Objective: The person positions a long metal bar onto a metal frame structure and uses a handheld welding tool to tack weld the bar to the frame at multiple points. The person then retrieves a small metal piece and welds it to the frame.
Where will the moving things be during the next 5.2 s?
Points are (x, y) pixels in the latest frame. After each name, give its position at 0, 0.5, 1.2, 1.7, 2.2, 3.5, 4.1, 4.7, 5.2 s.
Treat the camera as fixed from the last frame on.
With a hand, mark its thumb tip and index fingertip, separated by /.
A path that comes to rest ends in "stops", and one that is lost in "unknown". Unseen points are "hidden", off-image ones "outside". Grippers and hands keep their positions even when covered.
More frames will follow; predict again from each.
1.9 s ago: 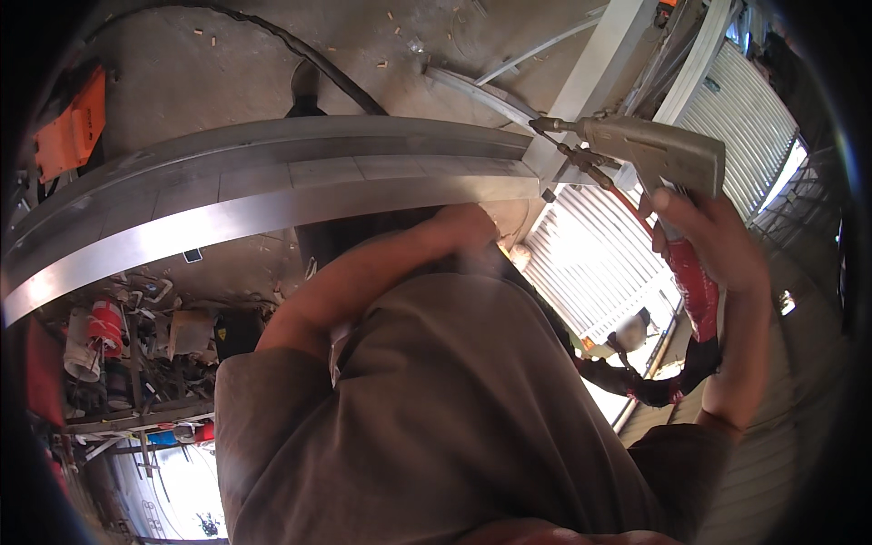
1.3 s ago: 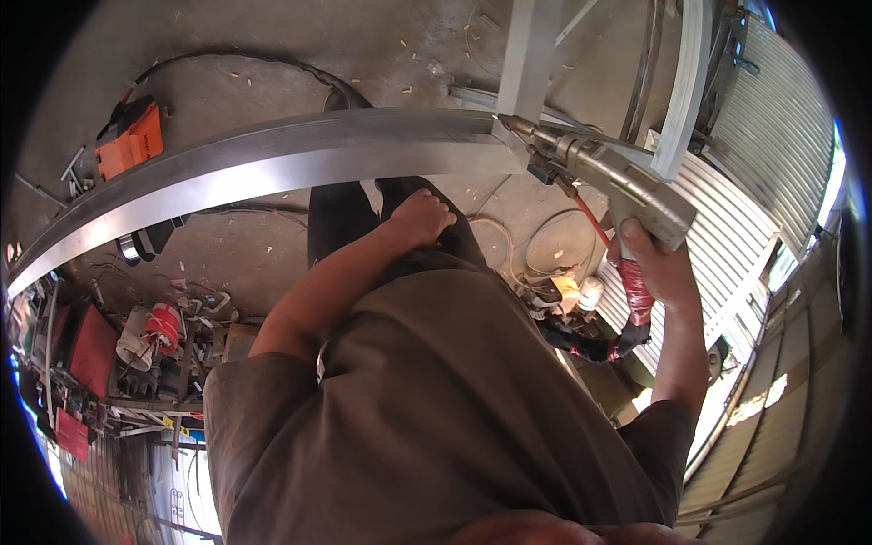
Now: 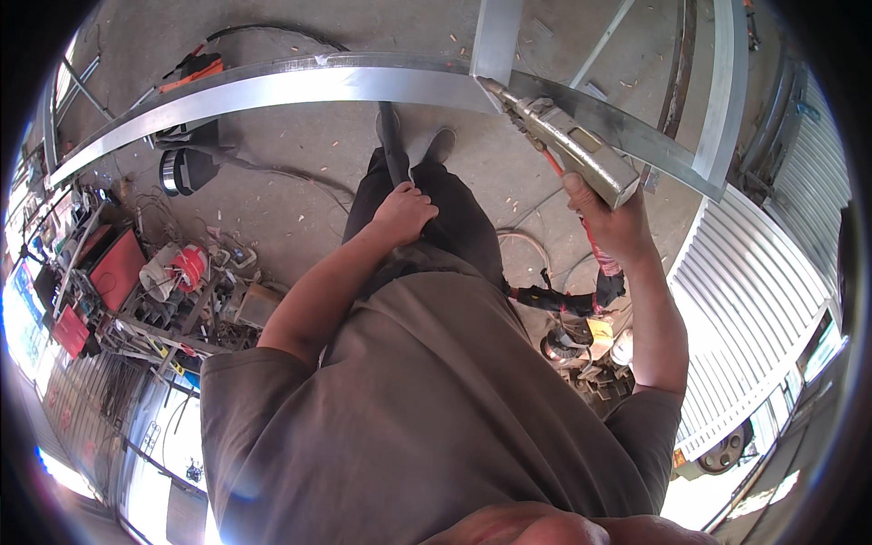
metal welding gun with red-taped grip: (579, 153) (576, 154) (579, 155) (580, 160) (583, 164) (589, 180) (592, 188) (597, 195) (603, 165)
left hand: (417, 223)/(427, 219) (415, 224)/(425, 219) (416, 227)/(425, 220) (420, 232)/(428, 221) (422, 233)/(429, 223) (426, 239)/(434, 226) (428, 234)/(436, 226) (433, 234)/(441, 225) (420, 226)/(429, 214)
right hand: (566, 179)/(572, 156) (559, 181)/(568, 162) (556, 180)/(565, 164) (558, 183)/(564, 167) (562, 188)/(570, 178) (568, 203)/(575, 194) (572, 210)/(579, 197) (575, 221)/(583, 213) (588, 203)/(591, 189)

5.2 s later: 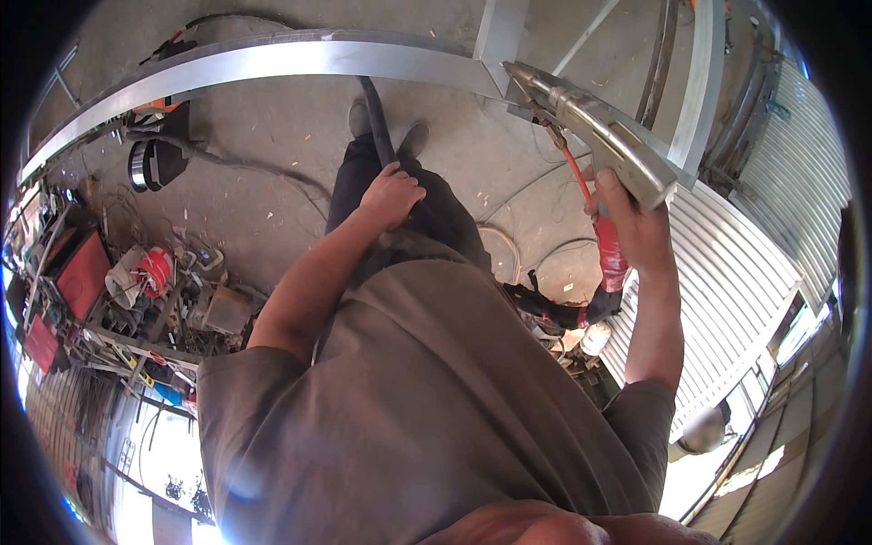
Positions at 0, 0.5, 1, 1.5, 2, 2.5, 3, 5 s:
metal welding gun with red-taped grip: (608, 142) (585, 118) (582, 116) (581, 115) (578, 106) (589, 111) outside hidden
thick black welding gun cable: (383, 142) (378, 137) (378, 138) (382, 137) (388, 135) (387, 132) (315, 130) (129, 199)
left hand: (406, 212)/(415, 200) (403, 204)/(414, 197) (405, 203)/(416, 197) (408, 207)/(419, 196) (416, 206)/(427, 194) (416, 196)/(425, 192) (338, 175)/(336, 145) (244, 365)/(249, 358)
right hand: (597, 175)/(594, 165) (574, 146)/(573, 140) (572, 146)/(571, 140) (564, 143)/(569, 135) (557, 132)/(566, 130) (572, 144)/(577, 144) outside (168, 236)/(172, 224)

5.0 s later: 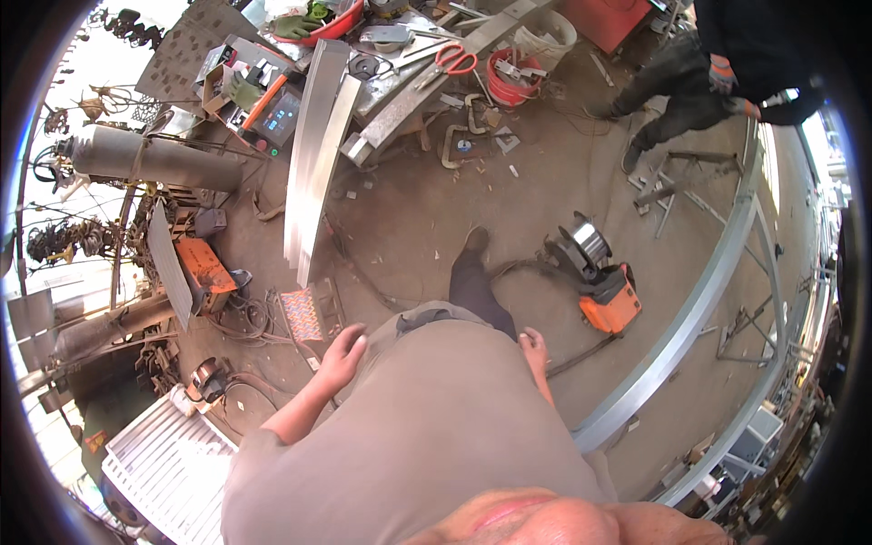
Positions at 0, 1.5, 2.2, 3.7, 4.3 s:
left hand: (364, 343)/(361, 328) (392, 81)/(383, 79) (426, 71)/(409, 58) (426, 70)/(418, 64) (419, 73)/(412, 64)
right hand: (524, 333)/(527, 327) (569, 217)/(571, 210) (562, 231)/(567, 231) (561, 213)/(567, 213) (562, 216)/(569, 216)

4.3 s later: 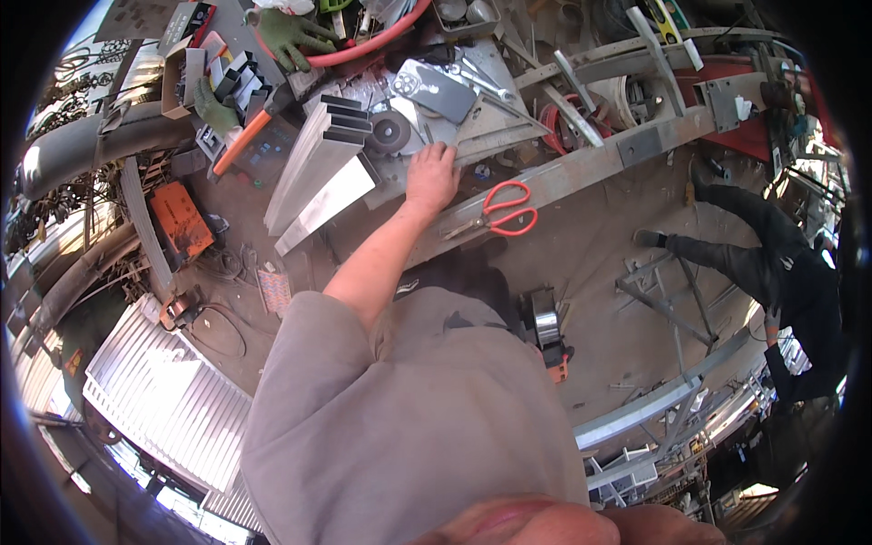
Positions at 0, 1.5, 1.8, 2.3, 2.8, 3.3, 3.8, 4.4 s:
white marker pen: hidden hidden hidden hidden hidden (703, 186) (739, 283) (749, 304)
left hand: (457, 172)/(454, 150) (449, 184)/(440, 165) (440, 78)/(432, 68) (400, 40)/(398, 41) (441, 27)/(430, 12) (706, 174)/(702, 158) (747, 295)/(747, 285) (757, 313)/(753, 310)
right hand: (526, 350)/(534, 344) (539, 313)/(546, 309) (554, 317)/(559, 310) (521, 328)/(531, 325) (514, 321)/(524, 318) (537, 318)/(542, 315) (552, 337)/(547, 332) (547, 340)/(538, 335)

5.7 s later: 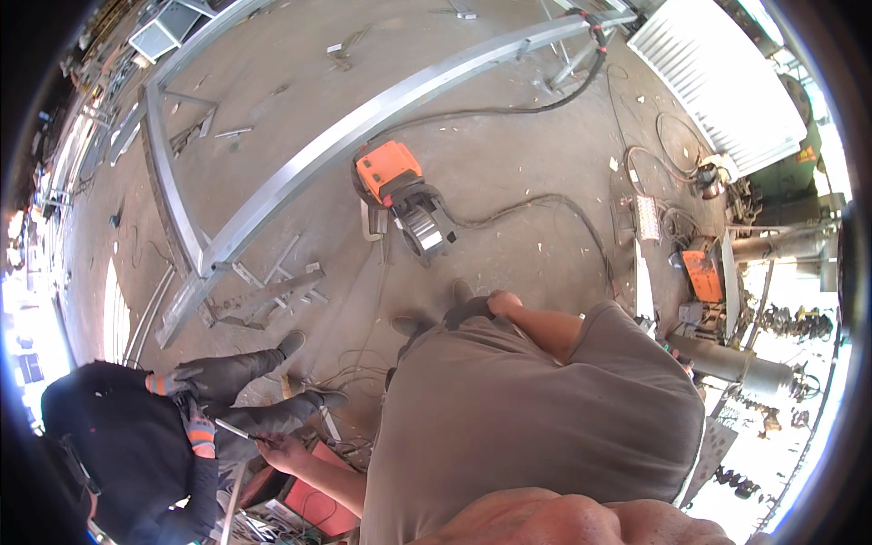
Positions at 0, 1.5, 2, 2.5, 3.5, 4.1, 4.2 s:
white marker pen: (238, 432) (224, 430) (209, 424) (194, 417) hidden hidden hidden
left hand: (254, 442)/(254, 435) (245, 433)/(248, 426) (273, 405)/(273, 399) (408, 373)/(409, 370) (500, 413)/(493, 402) (561, 363)/(549, 356) (561, 367)/(553, 361)
right hand: (490, 303)/(490, 299) (493, 297)/(494, 295) (503, 295)/(503, 296) (506, 291)/(508, 291) (508, 220)/(510, 217) (518, 191)/(515, 188) (527, 190)/(523, 186)

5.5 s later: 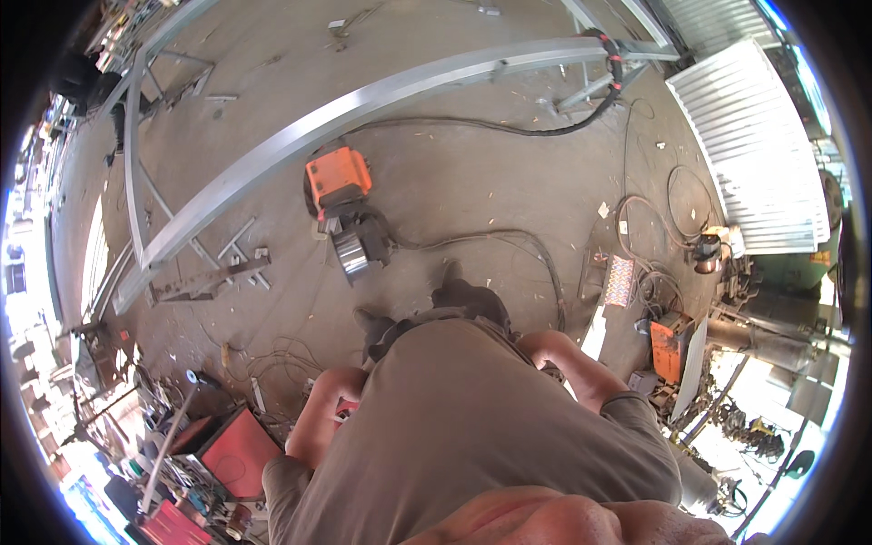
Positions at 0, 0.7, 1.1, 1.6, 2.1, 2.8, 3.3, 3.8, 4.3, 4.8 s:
metal welding gun with red-taped grip: hidden (571, 40) (571, 40) (559, 43) (552, 48) (520, 29) (434, 23) (449, 1) (430, 9) (429, 14)
thick black welding gun cable: (504, 128) (504, 128) (504, 128) (504, 128) (463, 109) (522, 105) (470, 112) (415, 133) (428, 137) (437, 145)
orange wire feeder with spool: (343, 199) (343, 199) (343, 199) (343, 199) (343, 199) (343, 199) (343, 199) (346, 191) (397, 232) (464, 279)
left hand: (372, 403)/(372, 392) (397, 315)/(394, 307) (411, 196)/(414, 192) (491, 145)/(486, 154) (561, 128)/(556, 142) (563, 225)/(551, 227) (427, 216)/(407, 217) (356, 218)/(346, 203) (422, 252)/(414, 243) (500, 295)/(485, 288)
right hand: (524, 378)/(519, 365) (563, 325)/(548, 312) (556, 135)/(551, 134) (560, 46)/(561, 35) (568, 51)/(562, 47) (563, 58)/(551, 47) (484, 48)/(470, 38) (495, 36)/(487, 26) (478, 38)/(472, 32) (476, 39)/(466, 35)

